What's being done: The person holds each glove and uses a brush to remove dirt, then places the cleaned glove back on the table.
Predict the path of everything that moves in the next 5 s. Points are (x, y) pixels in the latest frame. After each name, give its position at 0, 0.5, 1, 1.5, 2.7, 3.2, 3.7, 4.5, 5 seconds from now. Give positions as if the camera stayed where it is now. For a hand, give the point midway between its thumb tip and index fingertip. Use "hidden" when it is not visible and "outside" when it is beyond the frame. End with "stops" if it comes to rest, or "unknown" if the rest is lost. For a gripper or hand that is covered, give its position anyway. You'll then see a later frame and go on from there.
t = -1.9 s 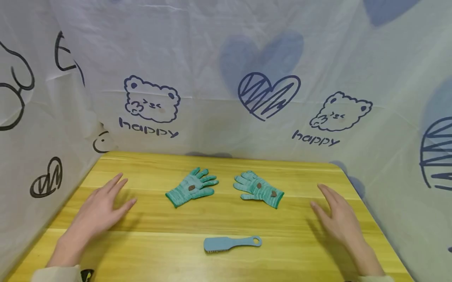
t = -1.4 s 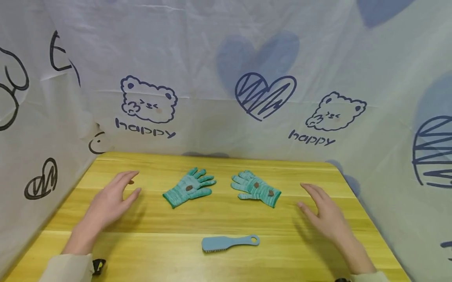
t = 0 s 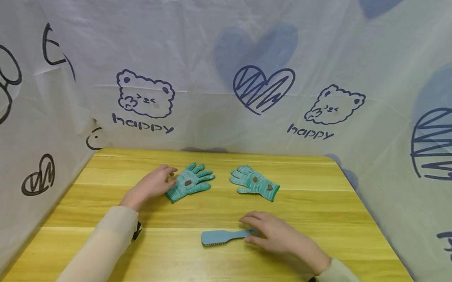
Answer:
green knit glove: (189, 183) (189, 183) (189, 182) (188, 183) (186, 182) (187, 177) (194, 172) (202, 176) (203, 178)
light blue scrub brush: (227, 236) (227, 236) (226, 234) (228, 234) (236, 223) (243, 202) (241, 179) (225, 168) (221, 175)
small brown dirt clump: (188, 183) (188, 182) (187, 182) (188, 183) (185, 180) (187, 175) (195, 169) (205, 170) (206, 173)
left hand: (179, 173) (183, 176) (181, 177) (182, 178) (178, 176) (178, 170) (186, 167) (196, 168) (198, 168)
right hand: (239, 225) (232, 232) (230, 230) (232, 230) (240, 219) (246, 201) (246, 183) (230, 175) (226, 180)

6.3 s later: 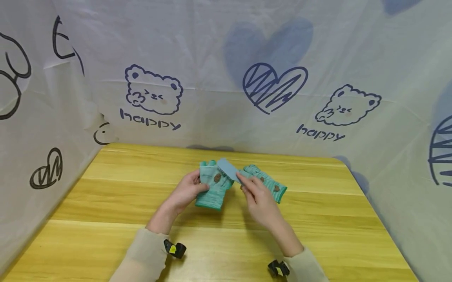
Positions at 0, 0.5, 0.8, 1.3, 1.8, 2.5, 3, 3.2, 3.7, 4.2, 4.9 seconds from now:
light blue scrub brush: (232, 172) (225, 180) (225, 182) (232, 175) (226, 179) (225, 184) (230, 177) (239, 171) (231, 177) (227, 179) (233, 175)
small brown dirt clump: (217, 178) (218, 178) (219, 178) (220, 179) hidden hidden hidden (225, 171) hidden hidden (221, 175)
right hand: (237, 178) (232, 184) (231, 185) (238, 179) (233, 183) (231, 186) (236, 180) (243, 175) (236, 180) (232, 184) (238, 178)

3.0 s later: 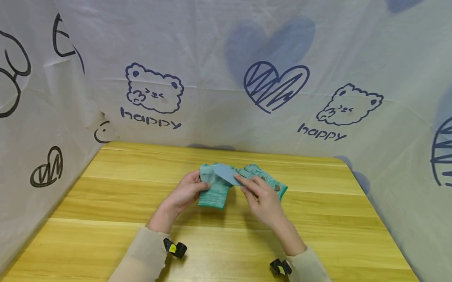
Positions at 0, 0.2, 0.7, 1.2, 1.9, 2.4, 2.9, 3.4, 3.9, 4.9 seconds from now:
green knit glove: (215, 186) (215, 184) (213, 184) (212, 186) (209, 185) (208, 185) (202, 183) (201, 179) (209, 182) (213, 178)
light blue scrub brush: (230, 176) (239, 171) (231, 176) (228, 179) (234, 174) (229, 177) (230, 178) (236, 173) (223, 181) (221, 184)
small brown dirt clump: hidden (226, 171) hidden hidden (222, 174) (220, 181) (218, 188) (215, 194) hidden hidden
left hand: (212, 177) (212, 177) (212, 176) (213, 179) (208, 180) (207, 179) (200, 179) (200, 173) (209, 177) (209, 174)
right hand: (237, 179) (243, 174) (236, 179) (233, 183) (238, 178) (234, 180) (234, 181) (238, 177) (229, 184) (226, 186)

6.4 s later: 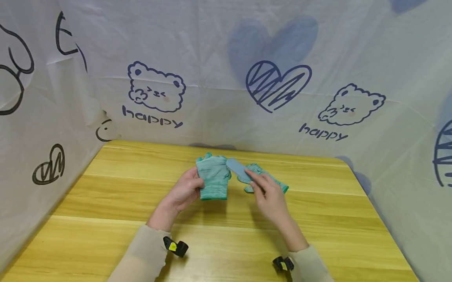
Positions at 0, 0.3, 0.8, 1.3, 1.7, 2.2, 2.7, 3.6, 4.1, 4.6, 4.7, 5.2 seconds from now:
green knit glove: (214, 177) (213, 177) (215, 176) (219, 178) (222, 182) (223, 183) (222, 183) (234, 179) (245, 179) (245, 179) (244, 178) (238, 174)
light blue scrub brush: (242, 172) (257, 162) (251, 162) (236, 170) (230, 175) (231, 175) (230, 176) (243, 166) (255, 161) (255, 160) (254, 161) (251, 164)
left hand: (209, 172) (209, 173) (212, 172) (217, 172) (221, 174) (222, 176) (223, 177) (224, 174) (232, 179) (237, 184) (236, 183) (230, 175)
right hand: (247, 174) (259, 168) (246, 173) (230, 187) (223, 195) (223, 196) (225, 195) (240, 179) (251, 173) (252, 173) (251, 173) (248, 175)

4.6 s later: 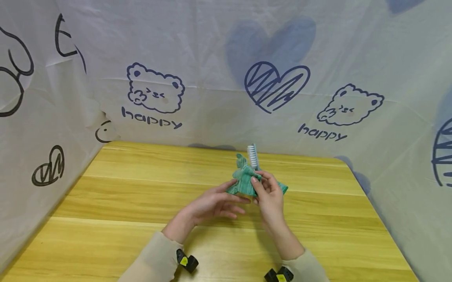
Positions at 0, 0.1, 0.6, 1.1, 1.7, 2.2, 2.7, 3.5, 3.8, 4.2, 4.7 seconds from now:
green knit glove: (244, 179) (243, 179) (238, 175) (227, 174) (219, 167) (215, 167) (220, 169) (221, 174) (220, 175) (220, 175) (217, 173)
light blue scrub brush: (254, 161) (253, 161) (250, 164) (243, 167) (245, 163) (232, 171) (224, 180) (229, 177) (231, 175) (232, 174) (249, 165)
left hand: (236, 185) (235, 184) (229, 175) (223, 170) (214, 165) (210, 165) (213, 169) (214, 171) (214, 171) (214, 170) (210, 169)
right hand: (251, 173) (250, 174) (247, 175) (241, 179) (248, 172) (237, 178) (230, 185) (236, 181) (238, 180) (240, 179) (252, 172)

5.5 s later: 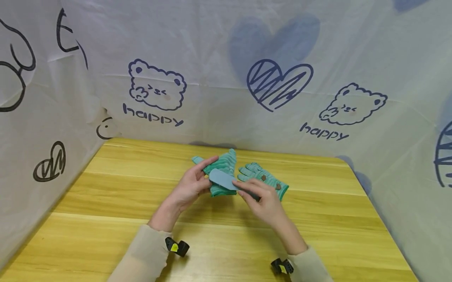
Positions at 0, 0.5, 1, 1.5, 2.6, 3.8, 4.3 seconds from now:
green knit glove: (222, 170) (222, 170) (221, 173) (219, 174) (220, 176) (175, 163) (154, 178)
light blue scrub brush: (227, 182) (229, 180) (233, 177) (245, 166) (235, 176) (262, 161) (261, 162)
left hand: (215, 168) (216, 169) (215, 169) (212, 168) (214, 171) (174, 158) (157, 171)
right hand: (234, 185) (237, 183) (240, 180) (250, 173) (241, 180) (265, 167) (263, 169)

